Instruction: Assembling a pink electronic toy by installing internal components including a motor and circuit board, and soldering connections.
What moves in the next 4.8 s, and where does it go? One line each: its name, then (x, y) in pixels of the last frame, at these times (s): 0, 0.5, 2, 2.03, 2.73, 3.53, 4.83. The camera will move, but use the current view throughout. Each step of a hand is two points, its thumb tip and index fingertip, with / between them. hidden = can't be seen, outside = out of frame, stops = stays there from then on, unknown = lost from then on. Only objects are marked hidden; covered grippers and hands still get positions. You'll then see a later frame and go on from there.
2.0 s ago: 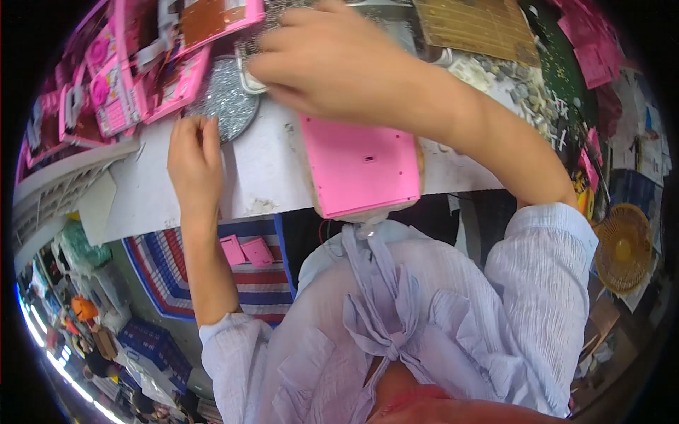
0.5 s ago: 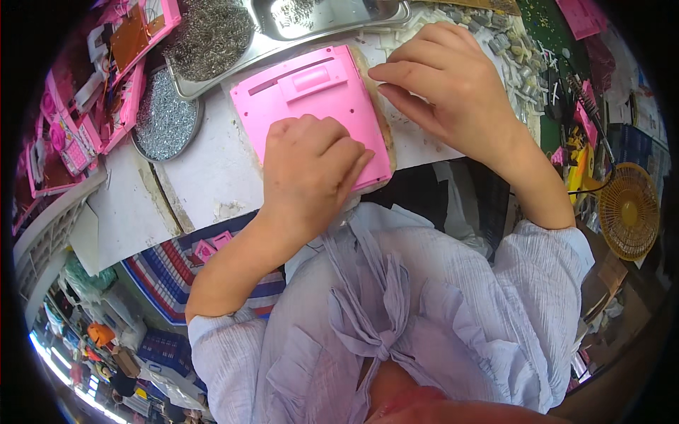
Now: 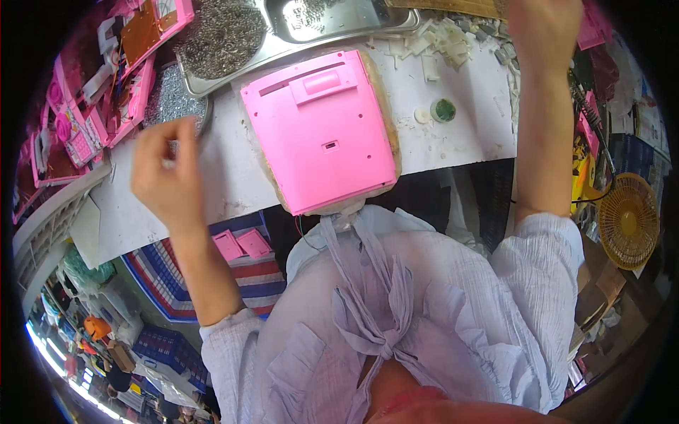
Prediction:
pink toy with closed back cover: (320, 132) (320, 132) (321, 132) (321, 133) (308, 132) (298, 123) (180, 168)
gray electric screwdriver: hidden outside (553, 249) (543, 249) (530, 231) outside (154, 6)
left hand: (209, 120)/(199, 118) (175, 116)/(172, 116) (342, 157)/(325, 153) (342, 157)/(326, 153) (343, 159)/(331, 151) (349, 162)/(326, 166) (208, 125)/(189, 118)

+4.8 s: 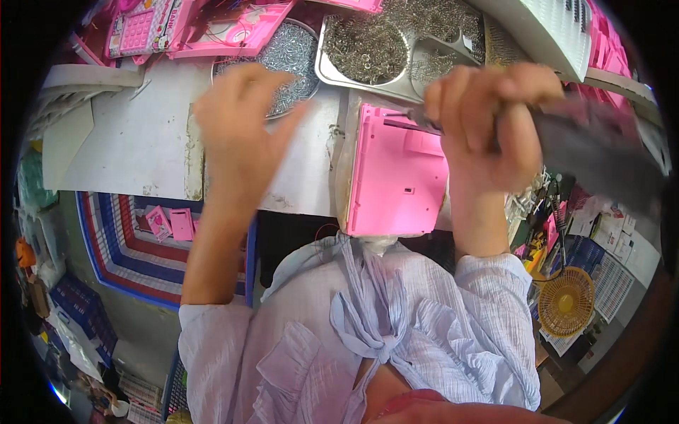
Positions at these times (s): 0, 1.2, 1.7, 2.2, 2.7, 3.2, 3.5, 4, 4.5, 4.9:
pink toy with closed back cover: (399, 172) (395, 200) (386, 216) (385, 224) (386, 200) (394, 192) (399, 183) (416, 176) (406, 173) (396, 178)
gray electric screwdriver: (562, 143) (560, 224) (545, 238) (522, 237) (517, 255) (493, 294) (451, 315) (556, 218) (554, 247) (574, 251)
left hand: (302, 110)/(293, 91) (356, 184)/(350, 178) (356, 203)/(349, 198) (319, 181)/(304, 184) (348, 217)/(343, 210) (344, 226)/(366, 204) (341, 217)/(366, 196) (398, 197)/(421, 181) (396, 198)/(419, 183) (415, 151)/(413, 125)
right hand: (509, 114)/(501, 84) (521, 284)/(496, 201) (475, 304)/(453, 224) (412, 265)/(415, 220) (395, 289)/(402, 245) (387, 306)/(399, 274) (349, 290)/(367, 279) (526, 203)/(530, 183) (505, 225)/(503, 214) (548, 256)/(549, 231)

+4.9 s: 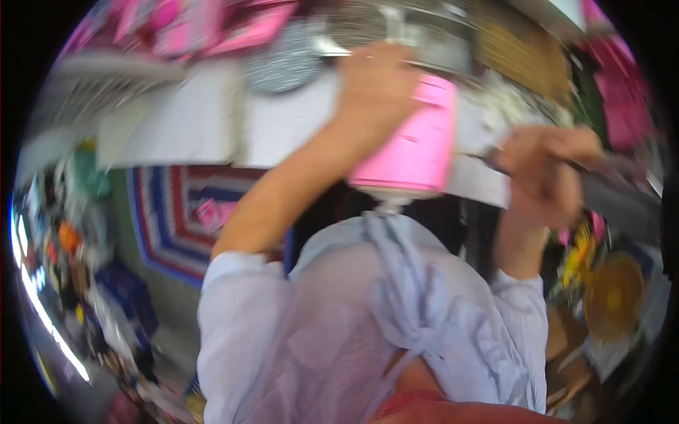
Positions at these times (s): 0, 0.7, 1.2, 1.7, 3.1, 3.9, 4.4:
pink toy with closed back cover: (408, 136) (289, 198) hidden hidden hidden hidden hidden
gray electric screwdriver: (599, 185) (616, 154) (581, 69) outside stops
open pink toy casing with circuit board: hidden hidden hidden (434, 51) (399, 135) stops
left hand: (421, 106)/(414, 83) (273, 203)/(270, 213) unknown
right hand: (561, 176)/(556, 149) (591, 157)/(572, 102) (548, 87)/(547, 32) (508, 66)/(435, 49) (420, 134)/(430, 130) stops

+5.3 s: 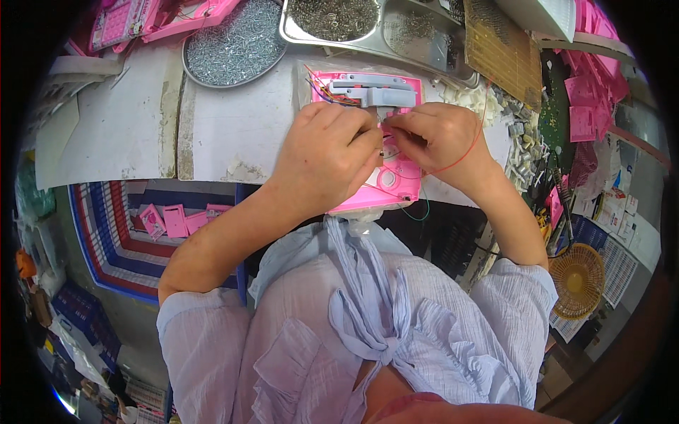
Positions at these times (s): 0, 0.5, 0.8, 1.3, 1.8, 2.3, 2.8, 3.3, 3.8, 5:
open pink toy casing with circuit board: (365, 140) (366, 142) (371, 143) (382, 138) (379, 139) (373, 142) (368, 146) (366, 138) (372, 138) (385, 141)
left hand: (372, 157)/(379, 135) (370, 158)/(379, 136) (366, 158)/(375, 136) (382, 214)/(411, 172) (390, 199)/(401, 183) (315, 206)/(313, 201) (305, 241)/(308, 224) (309, 216)/(312, 206) (313, 219)/(315, 207) (310, 214)/(315, 202)
right hand: (397, 136)/(395, 126) (400, 153)/(391, 133) (408, 137)/(388, 128) (423, 295)/(398, 297) (428, 280)/(418, 255) (359, 209)/(363, 180) (329, 213)/(336, 196) (537, 19)/(536, 15) unknown

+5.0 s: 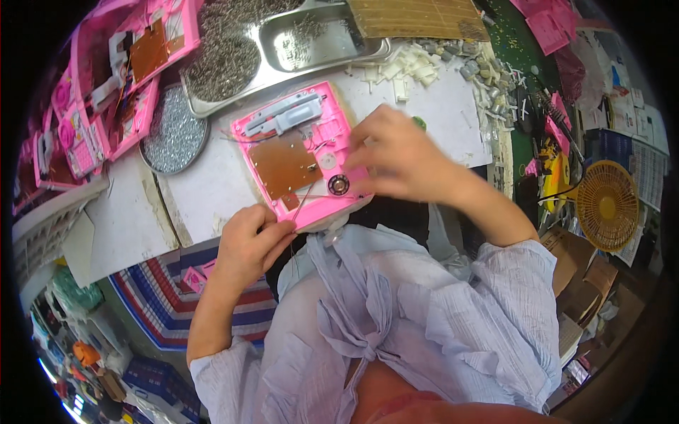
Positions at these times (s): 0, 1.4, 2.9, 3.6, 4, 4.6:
small white plastic lever: hidden (328, 52) (339, 95) (336, 84) (318, 101) (357, 117)
tangle of small metal springs: hidden hidden (317, 62) (319, 65) (309, 74) (331, 91)
left hand: (292, 238)/(289, 227) (311, 57)/(312, 39) (319, 72)/(313, 43) (314, 66)/(310, 45) (310, 49)/(312, 46) (316, 107)/(316, 91)
right hand: (364, 171)/(359, 155) (323, 35)/(333, 54) (314, 63)/(338, 86) (320, 55)/(325, 84) (325, 84)/(328, 75) (327, 74)/(329, 111)

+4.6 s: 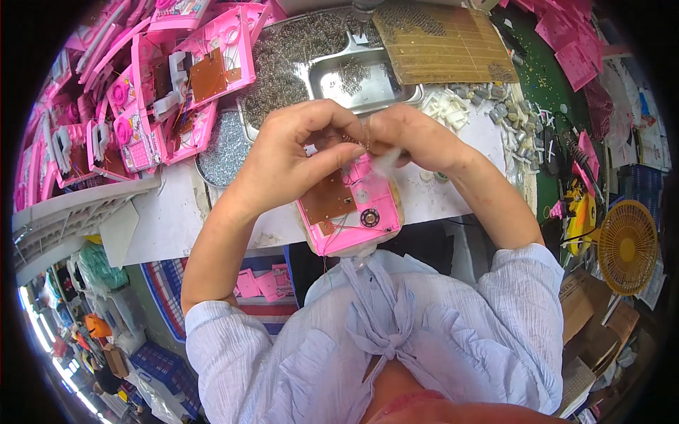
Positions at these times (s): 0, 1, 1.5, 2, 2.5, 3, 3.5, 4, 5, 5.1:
small white plastic lever: (387, 161) (388, 193) (390, 168) (379, 141) (451, 107) hidden hidden hidden hidden hidden
tangle of small metal springs: (366, 138) (375, 158) (361, 140) (351, 126) (354, 103) (356, 84) (340, 89) (341, 78) stops
left hand: (352, 151)/(353, 137) (356, 146)/(347, 196) (361, 156)/(348, 156) (348, 118)/(351, 151) (343, 70)/(333, 68) (350, 81)/(340, 80) (344, 65)/(351, 64) (342, 62)/(343, 60) (341, 75)/(348, 64) (338, 76)/(348, 65)
right hand: (363, 123)/(364, 154) (382, 166)/(386, 154) (372, 147)/(368, 146) (376, 113)/(370, 100) (441, 112)/(448, 107) (396, 87)/(404, 90) (355, 47)/(359, 71) (357, 55)/(362, 81) (351, 66)/(355, 72) (355, 70)/(358, 71)

